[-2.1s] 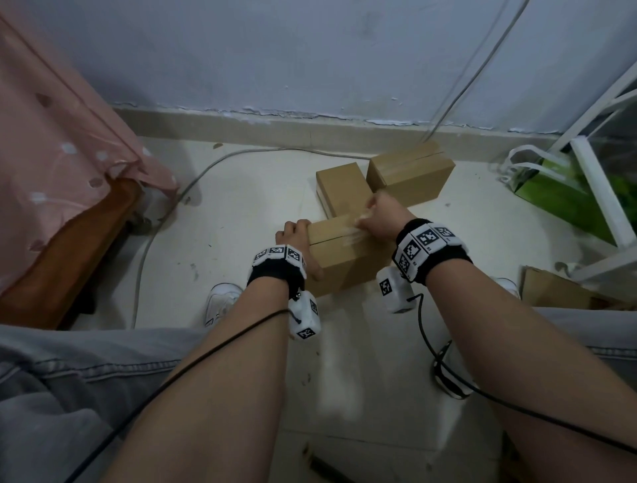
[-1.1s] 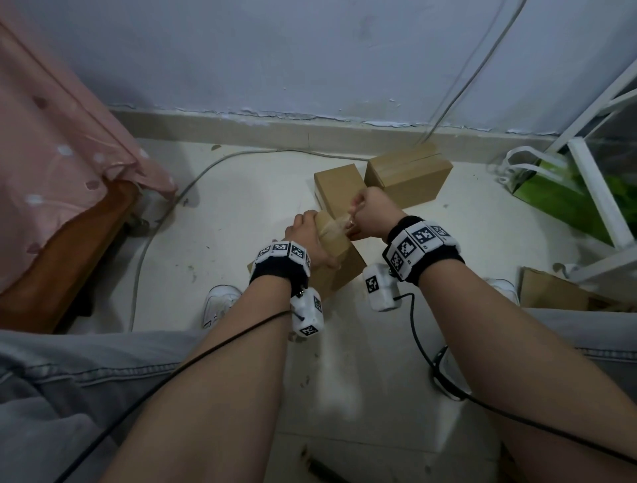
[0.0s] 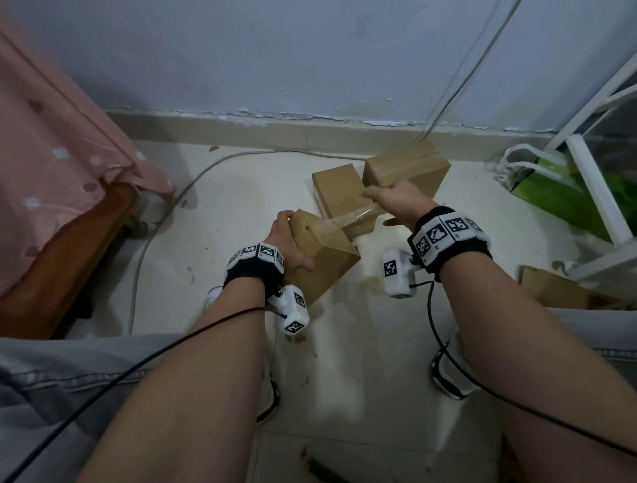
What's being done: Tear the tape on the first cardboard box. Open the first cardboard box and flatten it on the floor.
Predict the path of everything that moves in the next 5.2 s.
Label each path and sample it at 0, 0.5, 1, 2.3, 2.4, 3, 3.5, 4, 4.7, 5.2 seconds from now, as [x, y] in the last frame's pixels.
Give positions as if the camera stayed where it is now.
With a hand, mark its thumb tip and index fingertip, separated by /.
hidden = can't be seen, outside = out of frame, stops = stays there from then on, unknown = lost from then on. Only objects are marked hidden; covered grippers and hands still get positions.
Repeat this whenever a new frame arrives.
brown cardboard box: [320, 254] [333, 257] [321, 251] [334, 246] [334, 246] [334, 245] [333, 245] [327, 250] [315, 241] [305, 257]
strip of clear packing tape: [350, 217] [346, 221] [387, 213] [374, 272] [373, 274] [367, 280] [365, 281] hidden hidden hidden
left hand: [312, 266]/[293, 218] [324, 269]/[298, 222] [314, 256]/[281, 219] [327, 251]/[298, 210] [328, 251]/[300, 210] [327, 250]/[300, 208] [327, 251]/[299, 209] [331, 239]/[284, 212] [317, 193]/[291, 200] [308, 239]/[285, 235]
right hand: [359, 190]/[371, 199] [372, 210]/[373, 195] [407, 224]/[407, 221] [379, 271]/[380, 275] [380, 273]/[378, 278] [372, 283]/[375, 277] [373, 282]/[379, 286] [367, 212]/[365, 228] [302, 192]/[333, 205] [303, 253]/[310, 242]

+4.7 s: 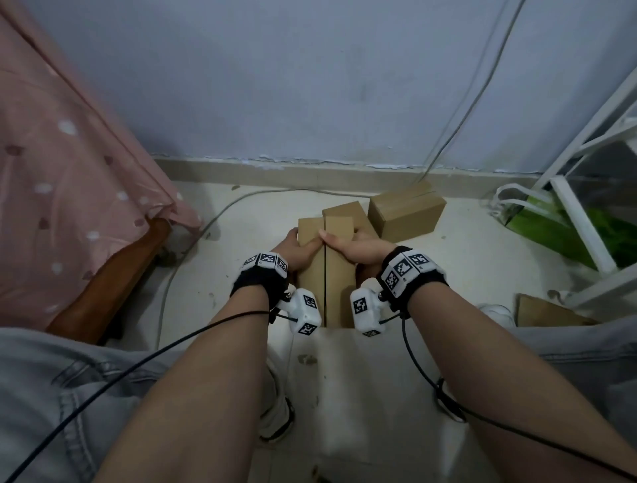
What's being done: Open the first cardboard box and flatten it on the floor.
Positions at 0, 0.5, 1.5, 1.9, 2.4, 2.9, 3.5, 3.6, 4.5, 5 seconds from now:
brown cardboard box: [326, 269] [317, 283] [323, 285] [319, 265] [329, 259] [327, 275] [315, 273] [313, 278] [327, 296] [325, 291]
left hand: [329, 228]/[306, 233] [320, 267]/[299, 264] [287, 278]/[287, 283] [280, 270]/[277, 275] [309, 258]/[287, 251] [308, 282]/[281, 256] [279, 257]/[275, 285] [275, 258]/[274, 282] [284, 289]/[275, 274] [300, 287]/[277, 280]
right hand: [317, 227]/[341, 238] [316, 279]/[322, 270] [332, 260]/[335, 234] [342, 282]/[359, 280] [374, 246]/[370, 258] [370, 224]/[377, 251] [351, 294]/[354, 234] [343, 286]/[339, 240] [337, 261]/[365, 269] [342, 278]/[372, 236]

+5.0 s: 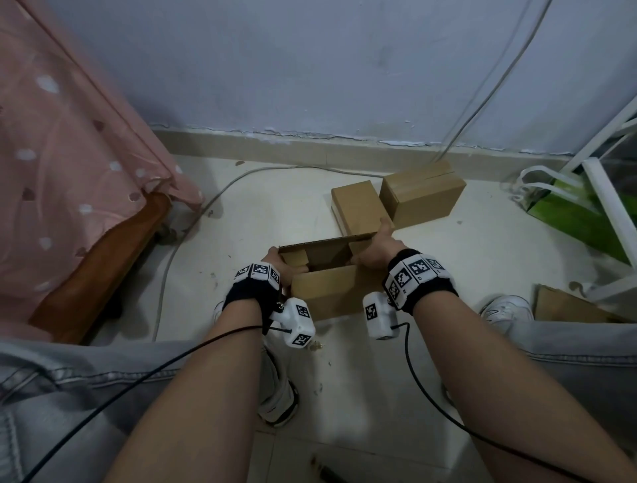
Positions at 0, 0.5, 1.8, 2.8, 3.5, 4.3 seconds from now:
brown cardboard box: [332, 276] [329, 269] [347, 262] [336, 268] [307, 230] [316, 260]
left hand: [307, 271]/[282, 262] [289, 269]/[283, 277] [322, 251]/[309, 238] [293, 249]/[296, 254] [279, 215]/[297, 236] [287, 283]/[280, 280]
right hand: [352, 262]/[386, 218] [352, 281]/[382, 228] [402, 233]/[394, 237] [382, 246]/[400, 250] [344, 232]/[341, 228] [357, 275]/[364, 274]

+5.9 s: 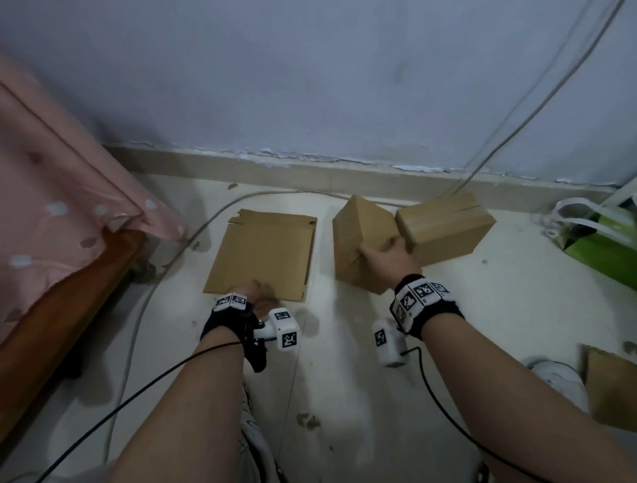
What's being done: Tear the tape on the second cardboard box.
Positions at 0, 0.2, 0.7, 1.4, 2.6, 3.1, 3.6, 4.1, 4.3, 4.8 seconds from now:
small brown cardboard box: [362, 244] [372, 301] outside outside outside outside outside outside outside outside
left hand: [261, 285]/[263, 289] [292, 272]/[297, 284] [347, 347]/[332, 361] [328, 346]/[324, 338] [321, 333]/[321, 336] [330, 371]/[316, 332] [320, 358]/[313, 334] [316, 348]/[313, 332] [321, 343]/[313, 322] [325, 347]/[312, 324]
right hand: [356, 244]/[388, 242] [372, 237]/[373, 263] [384, 323]/[382, 362] [372, 325]/[377, 318] [339, 346]/[353, 324] [358, 321]/[359, 343] [354, 340]/[372, 367] [354, 331]/[356, 301] [357, 339]/[354, 304] [339, 354]/[351, 318]

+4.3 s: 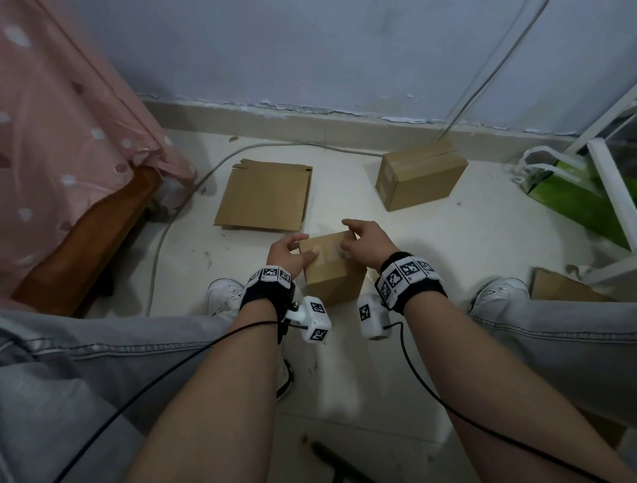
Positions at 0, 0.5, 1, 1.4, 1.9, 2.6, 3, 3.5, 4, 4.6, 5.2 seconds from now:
right hand: [345, 245]/[344, 222] [331, 256]/[341, 234] [326, 261]/[338, 246] [332, 260]/[339, 236] [337, 271]/[335, 251] [336, 242]/[345, 237] [334, 250]/[339, 244] [338, 245]/[341, 246] [337, 255]/[336, 251] [356, 252]/[348, 241] [350, 230]/[357, 234]

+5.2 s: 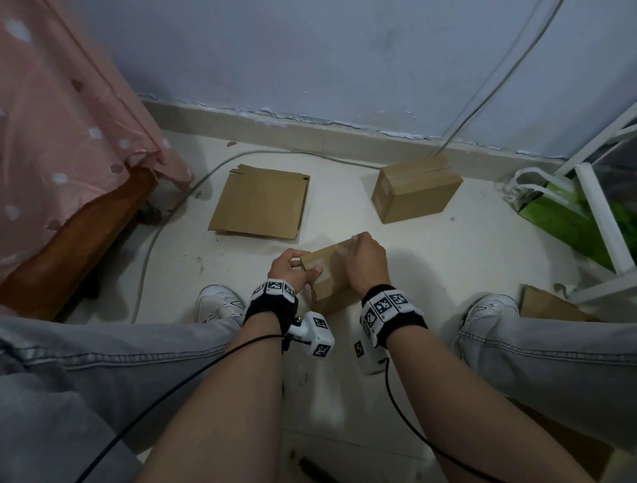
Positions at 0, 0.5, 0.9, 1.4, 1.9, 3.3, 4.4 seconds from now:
small brown cardboard box: [332, 274] [332, 275] [329, 276] [322, 274] [319, 273] [321, 280] [328, 275]
left hand: [320, 268]/[310, 255] [322, 268]/[311, 256] [318, 267]/[306, 258] [301, 272]/[294, 261] [292, 273]/[295, 239] [304, 273]/[296, 253] [330, 291]/[308, 242]
right hand: [348, 242]/[354, 246] [342, 254]/[343, 254] [352, 242]/[353, 245] [362, 231]/[360, 241] [346, 232]/[347, 233] [339, 255]/[333, 251] [337, 258]/[338, 245]

